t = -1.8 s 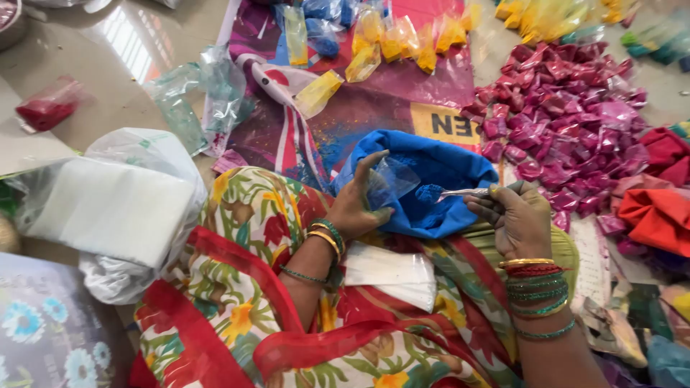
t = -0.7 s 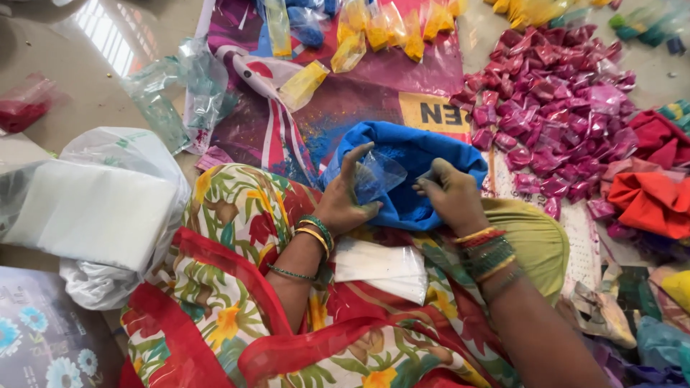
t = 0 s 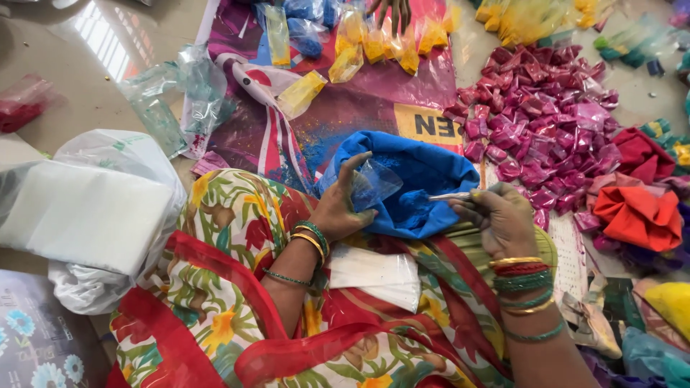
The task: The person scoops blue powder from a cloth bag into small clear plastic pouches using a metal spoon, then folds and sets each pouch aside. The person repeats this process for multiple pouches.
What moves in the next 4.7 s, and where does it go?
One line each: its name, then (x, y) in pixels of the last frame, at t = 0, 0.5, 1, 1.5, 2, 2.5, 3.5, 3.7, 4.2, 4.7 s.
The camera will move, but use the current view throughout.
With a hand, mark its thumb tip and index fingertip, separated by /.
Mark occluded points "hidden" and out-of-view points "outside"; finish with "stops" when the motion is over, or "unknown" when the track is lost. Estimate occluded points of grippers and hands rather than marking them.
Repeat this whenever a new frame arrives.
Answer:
metal spoon: (442, 197) (420, 165) (438, 189) (435, 197) (446, 166) (400, 186) hidden hidden hidden hidden
left hand: (376, 216)/(368, 154) (379, 214)/(368, 151) (379, 217)/(369, 154) (377, 218)/(368, 154) (379, 218)/(369, 155) (377, 218)/(364, 150) (368, 208)/(372, 163) (375, 211)/(381, 172) (379, 203)/(383, 176) (383, 223)/(394, 189)
right hand: (479, 191)/(485, 194) (447, 153)/(456, 157) (435, 184)/(442, 186) (462, 188)/(466, 189) (492, 153)/(497, 157) (403, 198)/(408, 192) (409, 180)/(410, 171) (407, 194)/(403, 183) (402, 172)/(404, 159) (400, 193)/(381, 175)

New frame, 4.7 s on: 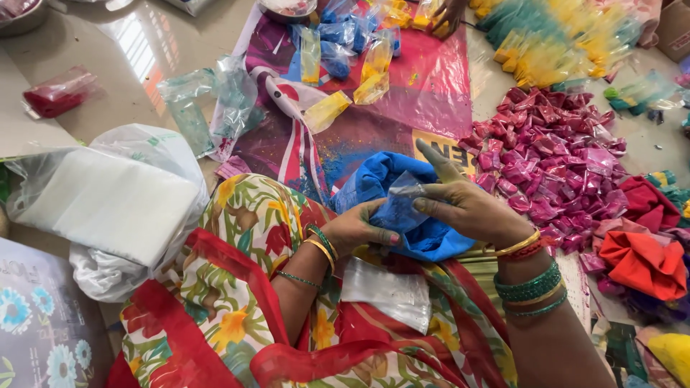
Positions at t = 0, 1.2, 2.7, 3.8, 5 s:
small clear plastic pouch: (401, 204) (400, 201) (395, 29) hidden hidden
small clear plastic pouch: hidden hidden hidden (393, 285) (389, 250)
left hand: (397, 240)/(409, 209) (395, 250)/(410, 220) (335, 166)/(327, 161) (350, 164)/(345, 168) (391, 222)/(386, 221)
right hand: (417, 212)/(400, 194) (428, 183)/(432, 178) (414, 24)/(421, 25) (345, 292)/(351, 264) (401, 234)/(398, 224)

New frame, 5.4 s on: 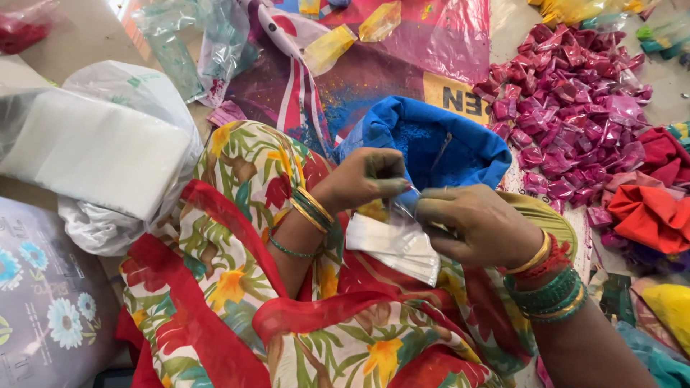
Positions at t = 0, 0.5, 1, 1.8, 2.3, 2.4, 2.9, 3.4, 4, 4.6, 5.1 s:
metal spoon: (442, 150) (442, 150) (442, 150) (454, 169) (473, 149) (468, 151) (459, 151) (456, 153) (460, 162) (459, 155) (432, 168)
small clear plastic pouch: (405, 218) (418, 207) (403, 170) (388, 150) (384, 145) (384, 144) (382, 144) (383, 148) stops
left hand: (410, 187)/(395, 186) (420, 243)/(438, 160) (394, 205)/(405, 143) (382, 178)/(385, 122) (378, 174)/(379, 119) (378, 173)/(380, 119) (370, 171)/(375, 118) (368, 174)/(377, 123) (371, 175)/(379, 121) (369, 175)/(376, 118) (370, 174)/(375, 117)
right hand: (430, 241)/(426, 221) (434, 235)/(412, 225) (468, 149)/(467, 153) (472, 158)/(474, 164) (491, 153)/(495, 160) (482, 153)/(488, 161) (493, 156)/(496, 164) (488, 156)/(491, 163) (479, 159)/(483, 168) (494, 157)/(499, 166) (438, 175)/(442, 184)

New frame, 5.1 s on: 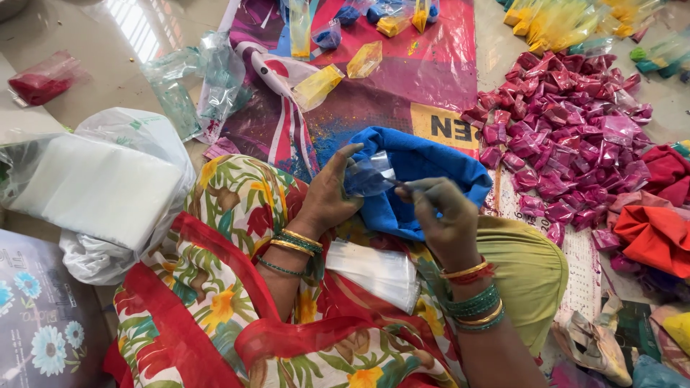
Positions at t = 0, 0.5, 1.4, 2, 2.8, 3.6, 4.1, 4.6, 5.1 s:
metal spoon: (403, 185) (437, 187) (432, 173) (433, 190) (428, 177) (437, 178) (425, 182) (430, 171) (437, 188)
right hand: (417, 194)/(420, 203) (464, 181)/(468, 190) (478, 175)/(482, 181) (458, 182)/(462, 191) (468, 178)/(471, 185) (462, 181)/(463, 186) (455, 179)/(462, 185) (480, 176)/(486, 181) (458, 187)/(460, 190)

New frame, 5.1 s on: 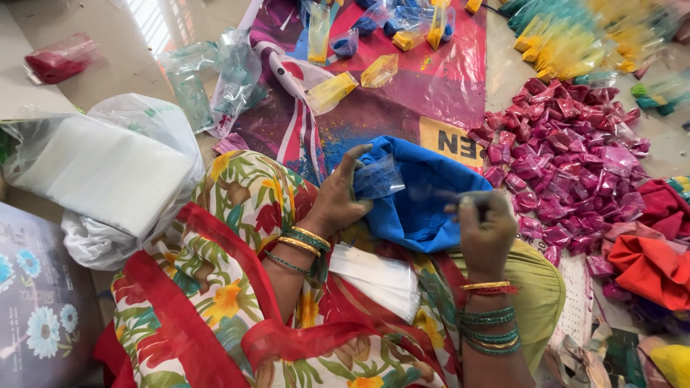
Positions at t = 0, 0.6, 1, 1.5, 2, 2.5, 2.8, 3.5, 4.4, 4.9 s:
metal spoon: (453, 196) (401, 209) (401, 209) (401, 209) (434, 201) (441, 200) (429, 193) (460, 174) (452, 182) hidden
small clear plastic pouch: (377, 178) (390, 177) (393, 168) (393, 161) (355, 147) (366, 157) (371, 161) (377, 167) (369, 159) (348, 150)
left hand: (371, 202)/(367, 145) (377, 198)/(385, 154) (382, 205)/(394, 163) (384, 195)/(394, 170) (362, 165)/(342, 129) (366, 175)/(351, 145) (366, 176)/(351, 147) (363, 183)/(357, 145) (368, 183)/(352, 142) (343, 158)/(355, 141)
right hand: (465, 198)/(466, 201) (416, 187)/(418, 184) (417, 164)/(418, 157) (429, 158)/(426, 137) (438, 191)/(452, 194) (442, 191)/(453, 199) (433, 183)/(444, 190) (507, 172)/(512, 181) (478, 174)/(486, 186) (439, 189)/(471, 174)

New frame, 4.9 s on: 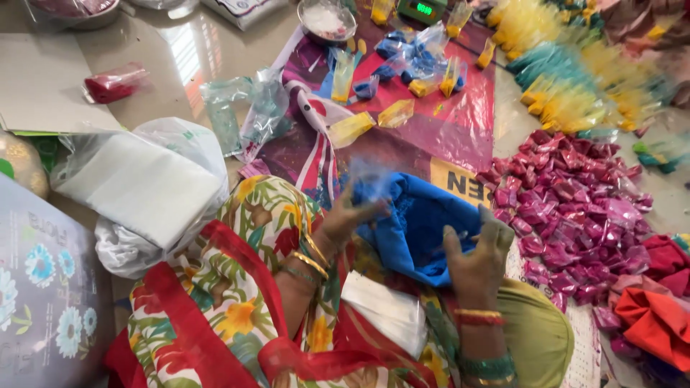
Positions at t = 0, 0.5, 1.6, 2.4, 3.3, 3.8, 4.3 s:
small clear plastic pouch: (370, 186) (399, 205) hidden hidden hidden hidden hidden
small clear plastic pouch: hidden hidden hidden (374, 282) (397, 249) (405, 262) (418, 243)
left hand: (366, 192)/(376, 178) (404, 233)/(406, 202) (381, 190)/(374, 156) (397, 205)/(396, 206) (406, 250)/(385, 238) (408, 240)/(399, 244) (430, 251)/(432, 233)
right hand: (451, 229)/(482, 217) (411, 206)/(416, 204) (427, 237)/(424, 230) (384, 306)/(392, 301) (407, 252)/(400, 229) (421, 277)/(409, 265) (428, 273)/(435, 264)

